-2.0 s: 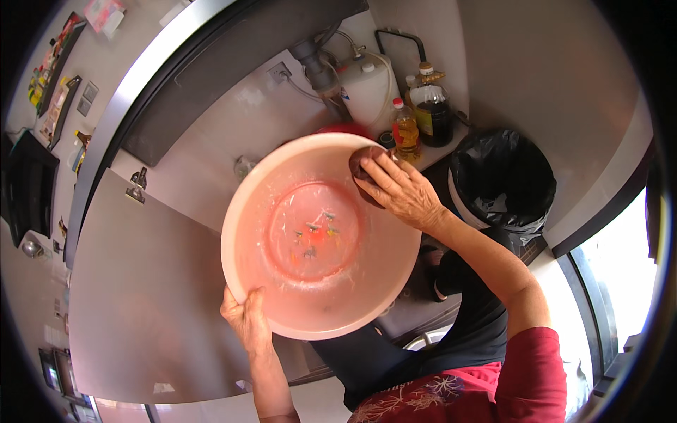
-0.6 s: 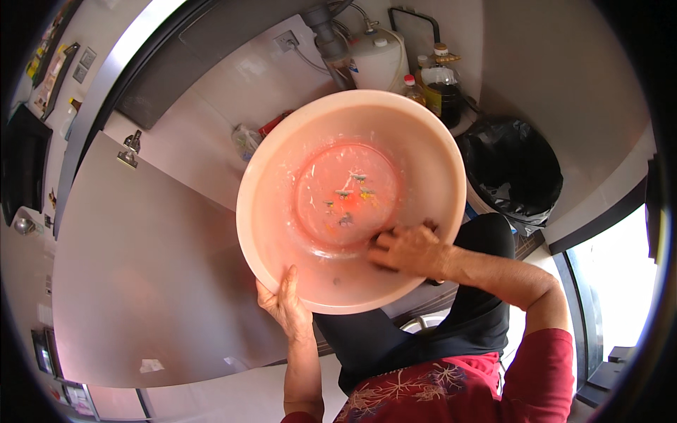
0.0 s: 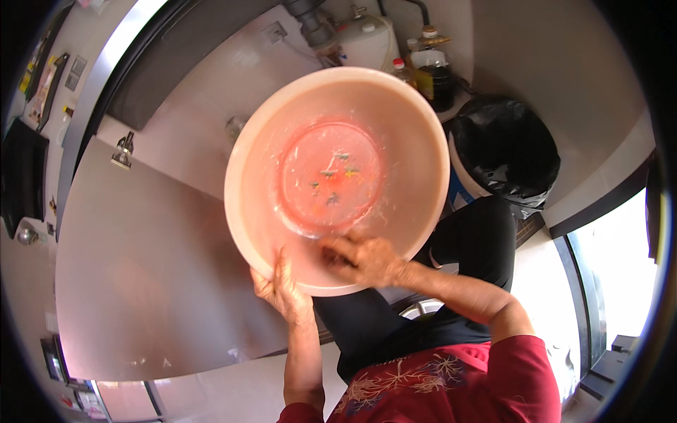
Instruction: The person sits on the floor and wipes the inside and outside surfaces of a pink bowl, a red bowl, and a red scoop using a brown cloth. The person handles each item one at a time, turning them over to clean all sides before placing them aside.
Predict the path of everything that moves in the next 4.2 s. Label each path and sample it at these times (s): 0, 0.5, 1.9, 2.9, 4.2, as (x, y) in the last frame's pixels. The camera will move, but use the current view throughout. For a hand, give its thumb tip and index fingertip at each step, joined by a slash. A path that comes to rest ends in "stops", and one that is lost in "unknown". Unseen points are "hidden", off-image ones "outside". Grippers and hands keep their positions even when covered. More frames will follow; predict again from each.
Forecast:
pink plastic bowl: (336, 182) (317, 173) (363, 212) (357, 215) (335, 214)
brown cloth: (338, 252) (410, 197) (355, 223) (372, 181) (411, 247)
left hand: (284, 250)/(265, 243) (276, 253)/(243, 233) (333, 188)/(340, 192) (319, 220)/(347, 214) (272, 230)/(289, 212)
right hand: (337, 267)/(327, 242) (410, 211)/(400, 193) (361, 226)/(363, 206) (362, 168)/(364, 142) (404, 236)/(404, 226)

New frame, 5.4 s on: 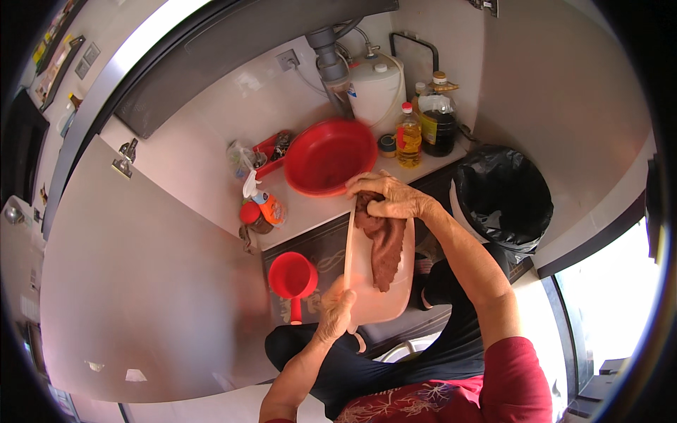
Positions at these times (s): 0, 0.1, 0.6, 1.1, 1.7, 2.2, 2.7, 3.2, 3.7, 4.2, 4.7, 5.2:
pink plastic bowl: (380, 264) (388, 268) (375, 245) (373, 242) (338, 242) (342, 244) (351, 243) (362, 230) (372, 241) (376, 260) (382, 231) (382, 239)
brown cloth: (381, 238) (387, 247) (366, 262) (383, 187) (408, 288) (329, 250) (354, 215) (338, 212) (375, 248) (397, 212) (366, 276) (402, 191)
left hand: (354, 289)/(363, 278) (364, 294)/(366, 275) (352, 274)/(352, 265) (337, 272)/(342, 268) (318, 258)/(321, 251) (325, 268)/(324, 251) (339, 272)/(340, 273) (342, 275)/(338, 263) (344, 276)/(344, 278) (345, 312)/(344, 294) (364, 288)/(355, 274) (360, 289)/(352, 280)
right hand: (372, 208)/(351, 194) (375, 221)/(363, 210) (360, 231)/(351, 203) (398, 174)/(393, 163) (407, 270)/(404, 262) (364, 277)/(359, 243) (342, 198)/(338, 177) (341, 282)/(323, 260) (350, 238)/(340, 222) (370, 192)/(363, 186) (337, 273)/(334, 258) (394, 157)/(396, 155)

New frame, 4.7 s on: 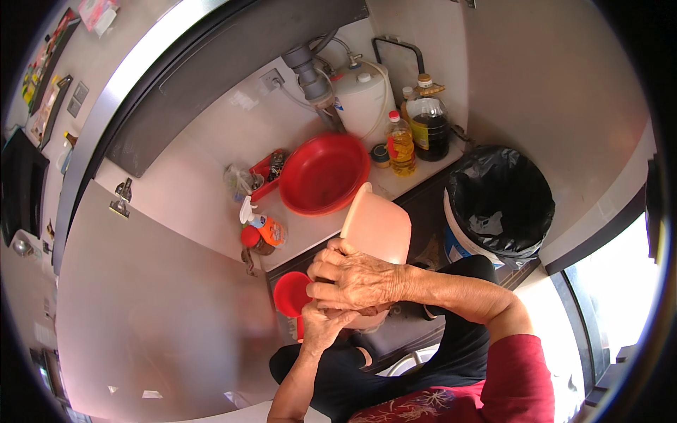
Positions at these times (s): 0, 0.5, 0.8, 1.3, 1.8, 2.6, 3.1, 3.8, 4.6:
pink plastic bowl: (372, 252) (374, 261) (361, 255) (348, 259) (343, 256) (345, 261) (359, 270) (368, 259) (367, 265)
brown cloth: (354, 301) (392, 208) (367, 191) (336, 280) (343, 202) (316, 267) (366, 202) (333, 267) (383, 193)
left hand: (358, 310)/(349, 297) (354, 311)/(347, 301) (342, 307)/(336, 301) (316, 289)/(317, 279) (302, 291)/(304, 276) (311, 292)/(326, 293) (326, 320)/(325, 331) (360, 296)/(345, 282) (332, 310)/(330, 313)
right hand: (326, 300)/(322, 286) (381, 174)/(383, 172) (364, 180)/(371, 179) (352, 310)/(337, 294) (358, 213)/(351, 196) (329, 273)/(315, 264) (372, 207)/(361, 187) (343, 265)/(329, 251) (384, 188)/(383, 190)

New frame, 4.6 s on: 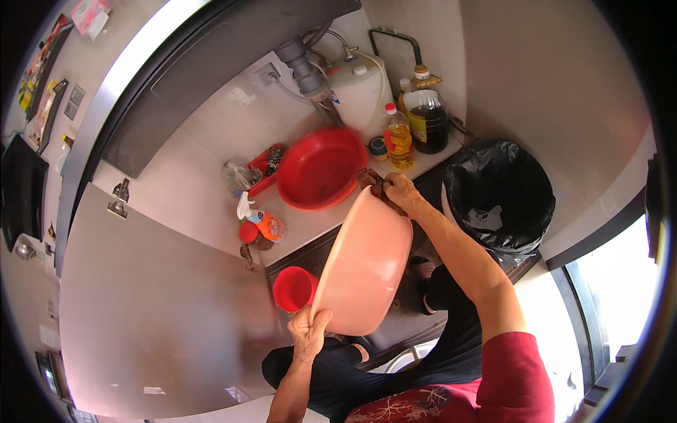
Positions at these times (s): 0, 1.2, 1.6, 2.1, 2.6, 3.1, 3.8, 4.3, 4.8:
pink plastic bowl: (363, 262) (345, 263) (329, 252) (329, 247) (313, 256) (329, 252) (377, 274) (369, 250) (351, 260)
brown cloth: (379, 188) (382, 187) (320, 244) (365, 192) (344, 252) (310, 269) (367, 235) (338, 279) (381, 191)
left hand: (326, 307)/(325, 310) (290, 294)/(299, 284) (274, 287)/(283, 271) (269, 288)/(279, 269) (272, 283)/(282, 266) (301, 283)/(316, 286) (349, 325)/(348, 312) (349, 300)/(333, 280) (306, 308)/(306, 301)
right hand: (380, 183)/(379, 185) (384, 185)/(387, 185) (335, 273)/(332, 258) (385, 193)/(374, 174) (367, 267)/(357, 257) (316, 266)/(301, 255) (370, 231)/(360, 222) (337, 268)/(319, 252) (385, 190)/(379, 182)

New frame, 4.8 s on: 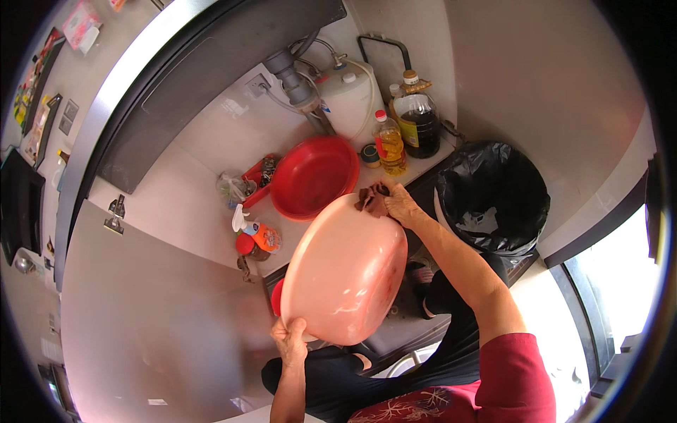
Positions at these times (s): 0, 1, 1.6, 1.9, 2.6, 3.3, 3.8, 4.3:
pink plastic bowl: (345, 270) (317, 257) (332, 268) (336, 268) (315, 249) (309, 233) (300, 243) (315, 231)
brown cloth: (373, 199) (362, 186) (330, 229) (377, 194) (384, 201) (334, 244) (346, 214) (293, 272)
left hand: (302, 320)/(302, 312) (278, 323)/(281, 306) (314, 317)/(310, 318) (289, 331)/(292, 325) (259, 297)/(273, 278) (266, 281)/(281, 260) (265, 285)/(281, 260) (277, 285)/(301, 265)
right hand: (377, 198)/(371, 190) (370, 189)/(356, 174) (338, 220)/(328, 206) (371, 187)/(367, 183) (382, 213)/(381, 210) (346, 263)/(339, 250) (353, 228)/(352, 215) (315, 290)/(295, 278)

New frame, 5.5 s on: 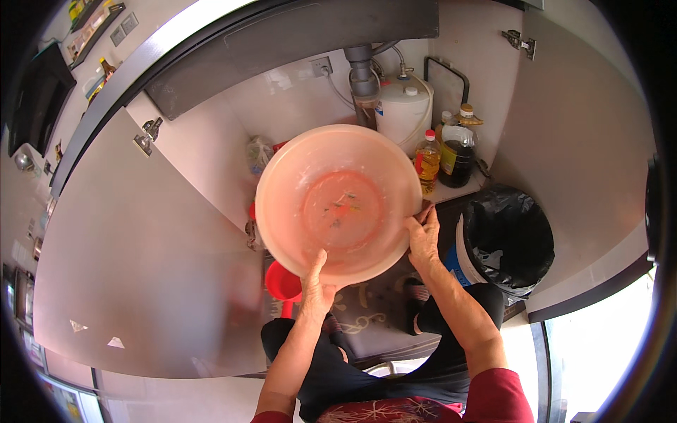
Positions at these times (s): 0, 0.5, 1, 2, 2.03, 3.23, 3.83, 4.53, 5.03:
pink plastic bowl: (338, 206) (342, 199) (354, 203) (374, 218) (375, 219) (369, 225) (343, 217) (345, 208) (362, 236)
brown cloth: (424, 214) (391, 201) (346, 256) (386, 170) (389, 171) (415, 160) (387, 270) (376, 276) (388, 297)
left hand: (324, 257)/(314, 247) (326, 271)/(316, 258) (327, 276)/(317, 261) (340, 286)/(331, 267) (341, 286)/(332, 267) (327, 288)/(316, 264) (327, 280)/(313, 257) (340, 272)/(325, 255) (343, 275)/(325, 264)
right hand: (409, 216)/(417, 203) (396, 217)/(394, 199) (355, 272)/(348, 260) (388, 185)/(395, 162) (388, 185)/(399, 162) (428, 176)/(426, 163) (391, 286)/(386, 273) (385, 288)/(384, 275) (400, 310)/(396, 297)

